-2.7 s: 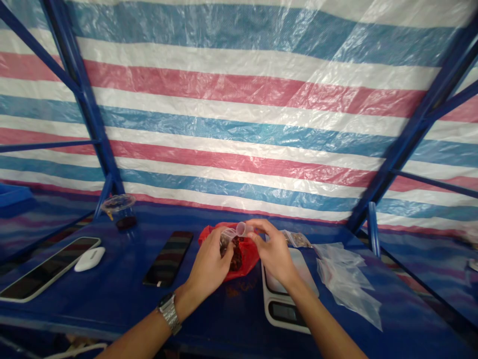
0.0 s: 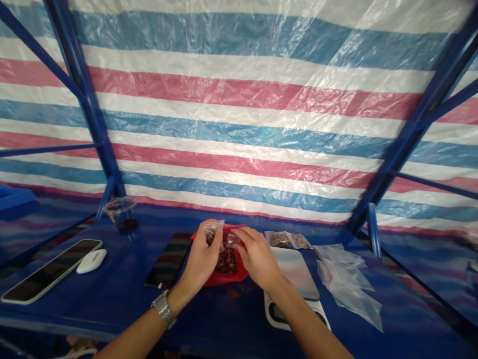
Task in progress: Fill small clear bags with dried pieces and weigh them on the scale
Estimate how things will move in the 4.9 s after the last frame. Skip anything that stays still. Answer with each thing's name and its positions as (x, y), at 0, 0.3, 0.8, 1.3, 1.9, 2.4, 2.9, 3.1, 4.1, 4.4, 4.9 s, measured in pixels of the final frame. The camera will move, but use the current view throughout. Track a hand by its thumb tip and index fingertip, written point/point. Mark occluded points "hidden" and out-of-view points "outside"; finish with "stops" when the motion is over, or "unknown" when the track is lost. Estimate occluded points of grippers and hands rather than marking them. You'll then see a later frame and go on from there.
small clear zip bag: (213, 233) (232, 245) (288, 270) (289, 271) (290, 272) (290, 272) (290, 272) (292, 272) (277, 271) (281, 271) (282, 268)
left hand: (222, 229)/(220, 222) (240, 242)/(236, 233) (259, 258)/(259, 248) (207, 275)/(222, 266) (224, 271)/(245, 258) (237, 275)/(253, 276) (280, 326)/(298, 345) (290, 322)/(306, 335) (273, 257)/(274, 257) (272, 253)/(270, 253) (276, 251)/(274, 251)
right hand: (238, 241)/(229, 231) (239, 239)/(236, 231) (287, 247)/(285, 249) (259, 270)/(252, 258) (294, 235)/(286, 231) (324, 237)/(313, 234) (303, 246)/(298, 243) (298, 246)/(294, 250) (279, 253)/(274, 238) (278, 254)/(272, 238) (282, 253)/(277, 237)

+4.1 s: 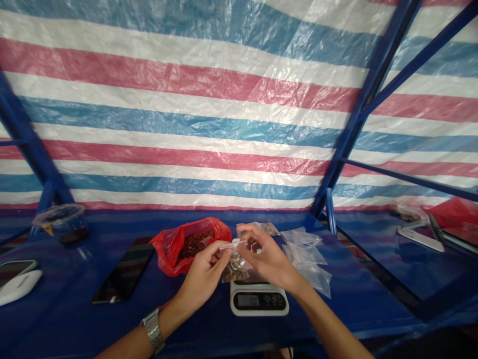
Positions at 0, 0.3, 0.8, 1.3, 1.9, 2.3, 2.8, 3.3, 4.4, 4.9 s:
small clear zip bag: (236, 263) (240, 263) (241, 260) (246, 258) (255, 262) (271, 229) (249, 216) (255, 220) stops
small clear zip bag: hidden hidden hidden hidden hidden hidden hidden (290, 241) (225, 267) (227, 274)
left hand: (234, 250)/(237, 249) (233, 246)/(234, 246) (237, 244)/(238, 244) (244, 244)/(244, 244) (254, 248)/(252, 250) (218, 242)/(219, 229) (190, 248)/(196, 236) (187, 242)/(193, 232) (227, 261)/(231, 241) (226, 264)/(246, 271)
right hand: (239, 245)/(236, 232) (238, 247)/(234, 232) (242, 245)/(240, 230) (251, 245)/(250, 230) (254, 249)/(253, 232) (279, 216)/(275, 208) (246, 210)/(245, 211) (290, 232)/(287, 234) (234, 267)/(225, 261) (240, 278)/(230, 277)

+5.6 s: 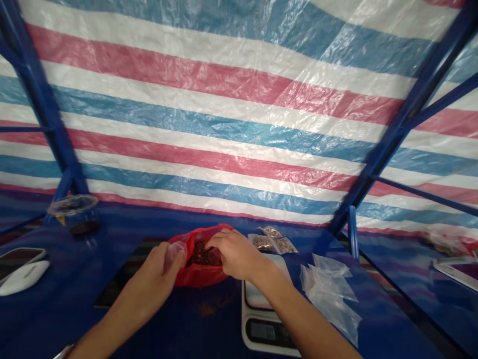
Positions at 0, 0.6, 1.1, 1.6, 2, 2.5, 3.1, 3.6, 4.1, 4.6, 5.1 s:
small clear scoop cup: (214, 253) (213, 251) (218, 242) (217, 249) (220, 256) (228, 248) (217, 231) (220, 245) (210, 252) (219, 237) (205, 240)
small clear zip bag: (175, 254) (192, 246) (191, 248) (204, 253) (212, 259) (215, 253) (208, 241) (188, 254) (180, 242) (194, 244) (200, 249)
left hand: (183, 250)/(177, 259) (196, 253)/(195, 246) (196, 251)/(196, 238) (198, 252)/(209, 230) (207, 258)/(218, 230) (222, 260)/(221, 249) (215, 244)/(212, 228) (193, 253)/(187, 254) (193, 245)/(184, 235) (191, 252)/(201, 239) (203, 249)/(206, 245)
right hand: (223, 256)/(206, 254) (219, 259)/(210, 253) (221, 250)/(214, 241) (217, 255)/(210, 246) (215, 268)/(215, 254) (231, 256)/(221, 246) (225, 235)/(212, 224) (227, 250)/(220, 237) (214, 257)/(206, 252) (222, 241)/(214, 236) (215, 244)/(198, 242)

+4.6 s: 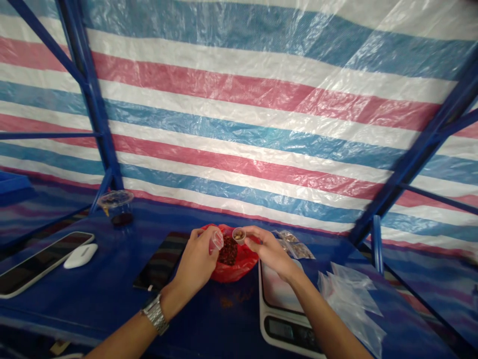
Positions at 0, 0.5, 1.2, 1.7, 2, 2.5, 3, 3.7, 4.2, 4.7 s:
small clear scoop cup: (239, 235) (229, 237) (224, 255) (229, 241) (222, 239) (230, 252) (230, 256) (222, 243) (229, 251) hidden
small clear zip bag: (216, 240) (221, 245) (206, 247) (211, 248) (214, 249) (207, 251) (210, 250) (214, 250) (204, 242) (253, 264)
left hand: (213, 247)/(222, 236) (224, 245)/(226, 242) (212, 247)/(209, 247) unknown
right hand: (243, 239)/(235, 234) (237, 241)/(223, 238) (230, 259)/(222, 253) (236, 245)/(230, 240) (229, 243)/(220, 236) (236, 254)/(226, 247) (231, 262)/(226, 256) (229, 245)/(222, 242) (234, 251)/(230, 245) (260, 277)/(260, 245)

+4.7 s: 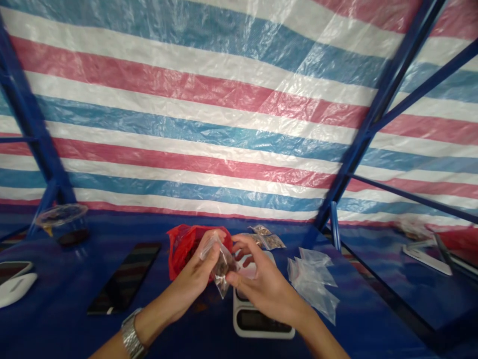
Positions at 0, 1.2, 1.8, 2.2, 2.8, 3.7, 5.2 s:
small clear zip bag: (220, 264) (276, 264) (262, 276) (262, 276) (263, 276) (245, 263) (236, 275)
left hand: (220, 243)/(226, 240) (245, 257)/(248, 257) (258, 354)/outside (248, 335)/(259, 353) (241, 309)/(249, 329) (239, 262)/(239, 258) (233, 262)/(234, 268)
right hand: (225, 276)/(226, 244) (280, 245)/(277, 249) (295, 244)/(287, 240) (291, 250)/(283, 248) (270, 262)/(267, 248) (247, 271)/(245, 246) (236, 263)/(235, 269)

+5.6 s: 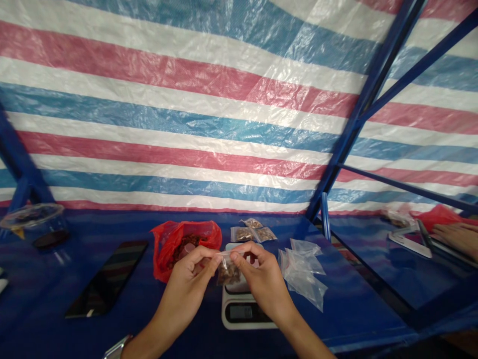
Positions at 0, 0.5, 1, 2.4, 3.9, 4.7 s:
small clear scoop cup: (187, 250) (187, 250) (187, 250) (187, 250) (200, 240) (196, 240)
small clear zip bag: (227, 268) (232, 278) (264, 228) (260, 231) stops
small clear zip bag: hidden hidden hidden (299, 251) (168, 244) (164, 236)
left hand: (224, 256)/(224, 262) (229, 264)/(230, 276) (200, 258)/(208, 246) (187, 227)/(194, 221) (170, 255)/(174, 243) (180, 239)/(178, 227)
right hand: (230, 254)/(231, 259) (232, 261)/(231, 270) (267, 224)/(266, 224) (292, 255)/(290, 232) (204, 243)/(202, 235) (204, 245)/(189, 241)

